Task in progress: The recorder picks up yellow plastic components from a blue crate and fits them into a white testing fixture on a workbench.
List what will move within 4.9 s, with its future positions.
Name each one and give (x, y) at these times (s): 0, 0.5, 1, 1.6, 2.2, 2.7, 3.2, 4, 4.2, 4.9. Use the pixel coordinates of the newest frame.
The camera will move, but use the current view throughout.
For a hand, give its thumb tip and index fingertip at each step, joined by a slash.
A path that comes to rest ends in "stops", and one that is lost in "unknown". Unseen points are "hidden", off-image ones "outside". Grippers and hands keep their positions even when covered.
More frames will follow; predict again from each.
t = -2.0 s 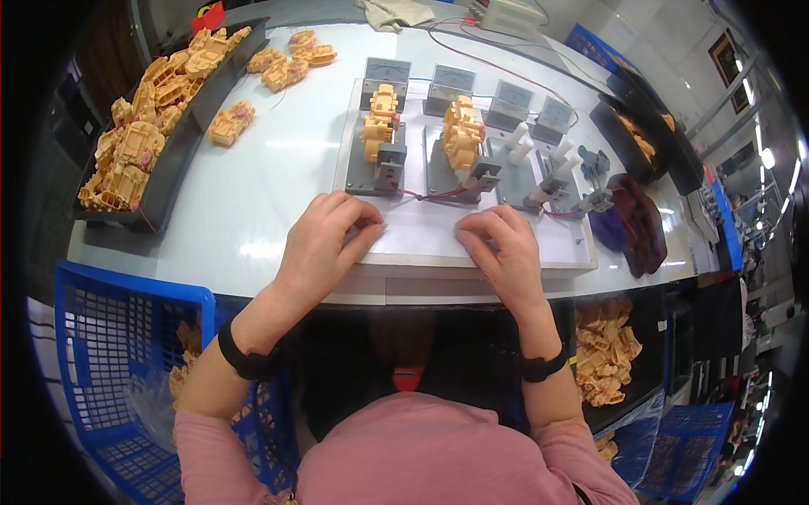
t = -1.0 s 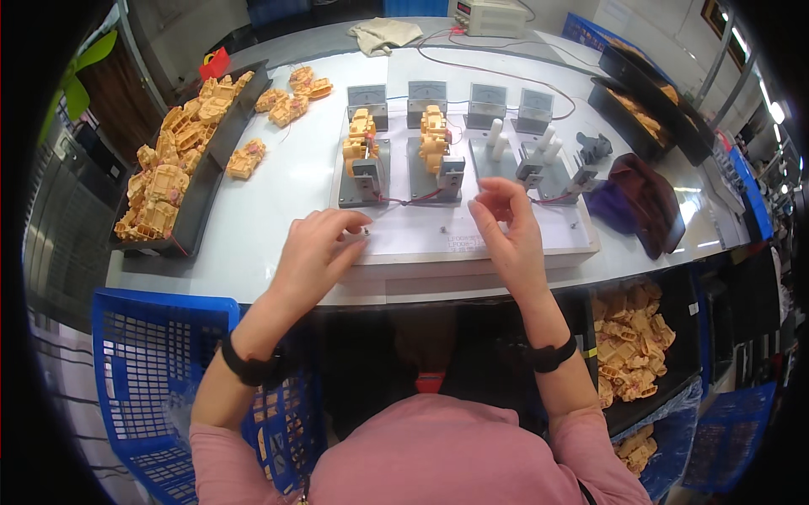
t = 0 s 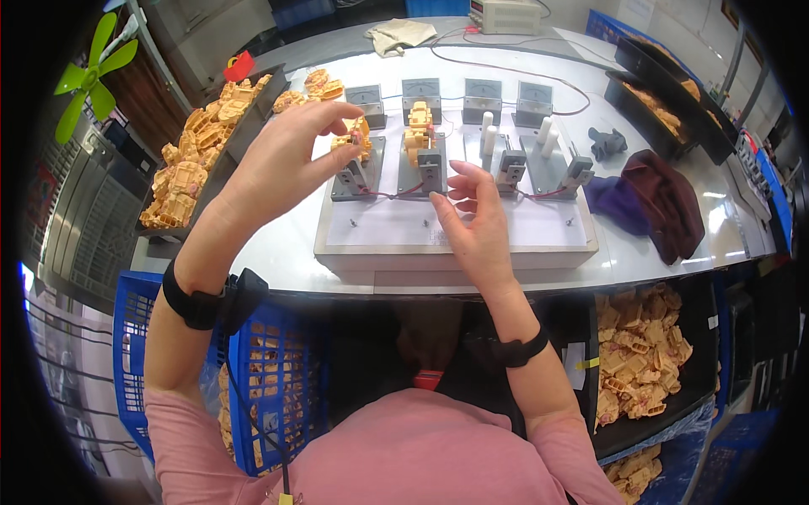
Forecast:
left hand: (357, 150)/(354, 115) (370, 222)/(374, 194) (358, 230)/(363, 205) (352, 237)/(358, 212) (354, 255)/(346, 255) (355, 255)/(346, 254) (355, 255)/(346, 254) (356, 254)/(349, 255) (358, 253)/(350, 254) (444, 135)/(435, 115)
right hand: (435, 201)/(452, 167) (430, 209)/(436, 199) (426, 223)/(426, 212) (429, 225)/(433, 215) (429, 220)/(434, 214) (428, 219)/(434, 215) (425, 220)/(433, 208) (430, 210)/(453, 176) (432, 211)/(457, 165) (424, 211)/(433, 177)

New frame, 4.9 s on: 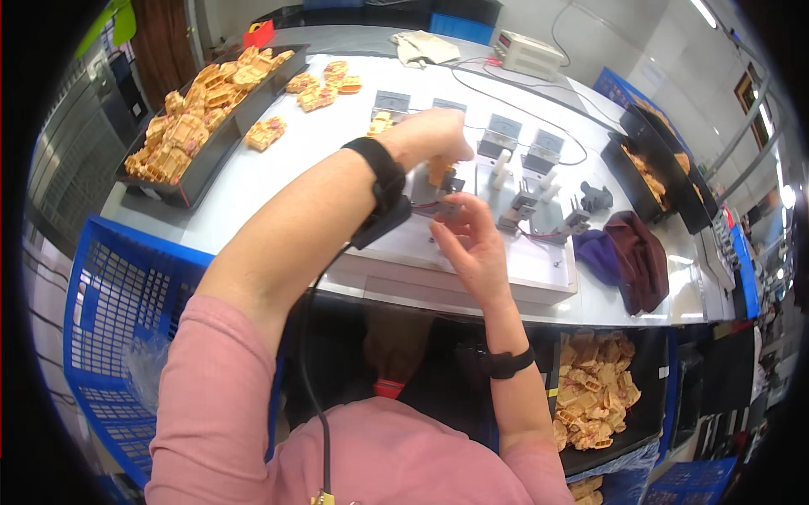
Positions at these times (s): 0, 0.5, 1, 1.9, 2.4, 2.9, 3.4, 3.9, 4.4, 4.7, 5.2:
yellow plastic gearbox component: (440, 164) (466, 224) (612, 439) hidden hidden hidden hidden hidden hidden hidden hidden
left hand: (460, 160)/(453, 138) (450, 242)/(479, 176) (443, 312)/(502, 248) (428, 330)/(494, 257) (316, 242)/(316, 238) (329, 249)/(341, 236) (326, 254)/(340, 246) (324, 252)/(340, 244) (325, 253)/(340, 243) (325, 252)/(340, 244) (321, 247)/(337, 241)
right hand: (433, 228)/(447, 198) (461, 271)/(471, 223) (606, 447)/(608, 425) outside (555, 294)/(555, 285) (373, 230)/(378, 225) (373, 231)/(378, 227) (371, 233)/(376, 228) (370, 232)/(373, 226) (368, 233)/(372, 230) (368, 226)/(384, 206)

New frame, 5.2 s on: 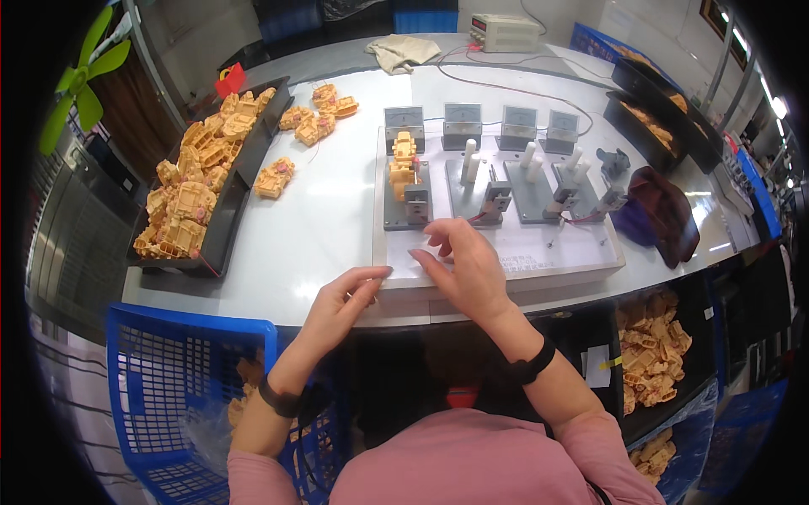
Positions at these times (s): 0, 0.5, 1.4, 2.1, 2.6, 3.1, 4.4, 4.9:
left hand: (373, 285)/(386, 273) (371, 279)/(376, 262) (382, 272)/(383, 256) (384, 273)/(383, 253) stops
right hand: (417, 253)/(430, 230) (414, 255)/(422, 245) (416, 257)/(421, 253) (420, 255)/(424, 252) stops

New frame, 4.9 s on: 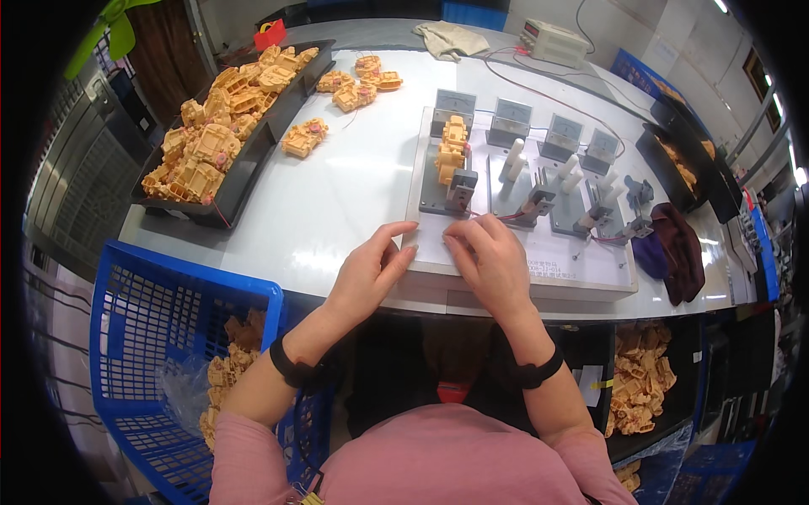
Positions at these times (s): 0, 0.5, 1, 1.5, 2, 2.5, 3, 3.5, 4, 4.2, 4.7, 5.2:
yellow plastic gearbox component: (451, 148) (451, 148) (451, 148) (451, 148) (451, 148) (444, 140) (330, 213) (370, 112) stops
yellow plastic gearbox component: hidden hidden hidden hidden hidden hidden hidden hidden (282, 379) (285, 380) (286, 379) (225, 374)

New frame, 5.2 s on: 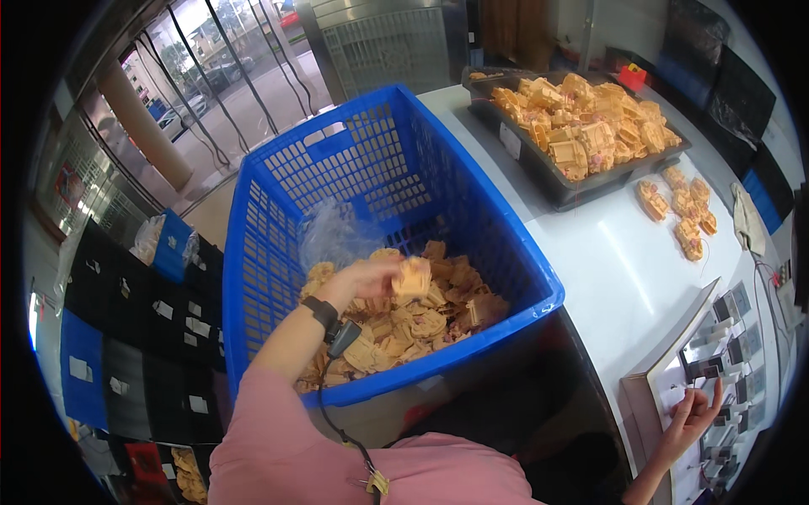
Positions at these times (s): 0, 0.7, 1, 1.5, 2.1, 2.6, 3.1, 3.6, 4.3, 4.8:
yellow plastic gearbox component: (411, 278) (683, 338) (673, 321) (674, 288) (695, 286) (729, 298) (734, 323) (727, 324) (721, 332) (721, 332)
left hand: (407, 275)/(418, 263) (686, 315)/(699, 299) (678, 305)/(684, 290) (677, 271)/(680, 277) (699, 264)/(696, 267) (728, 309)/(737, 274) (727, 332)/(736, 309) (724, 336)/(714, 330) (357, 289)/(355, 271) (368, 355)/(357, 348)
right hand: (693, 395)/(718, 379) (681, 389)/(709, 375) (685, 388)/(712, 376) (681, 384)/(716, 365) (679, 384)/(709, 359) (679, 388)/(697, 364) (676, 387)/(699, 363) (681, 387)/(698, 365) (705, 391)/(721, 376) (709, 391)/(726, 377)

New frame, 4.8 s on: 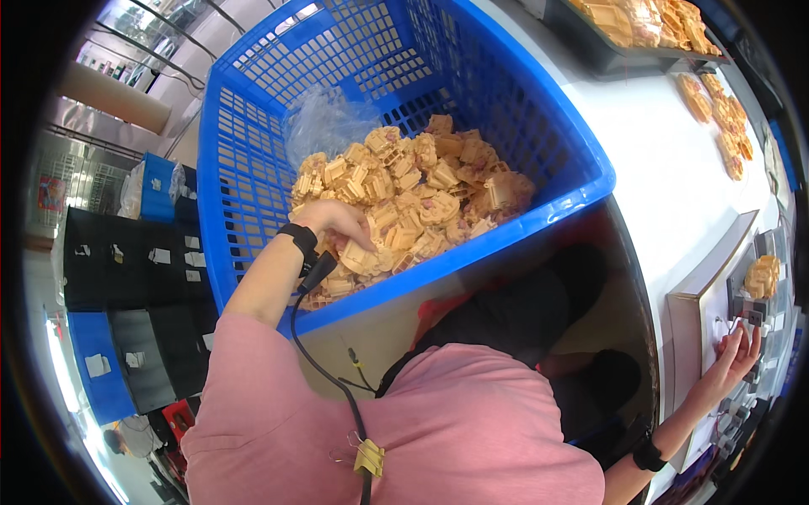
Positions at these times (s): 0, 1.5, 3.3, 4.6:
yellow plastic gearbox component: (365, 256) (764, 265) (762, 333) (762, 333)
left hand: (373, 253)/(360, 246) (750, 289)/(770, 232) (729, 179)/(756, 159) (378, 103)/(395, 84)
right hand: (740, 336)/(755, 327) (722, 391)/(742, 392) (730, 371)/(746, 364) (734, 387)/(747, 385)

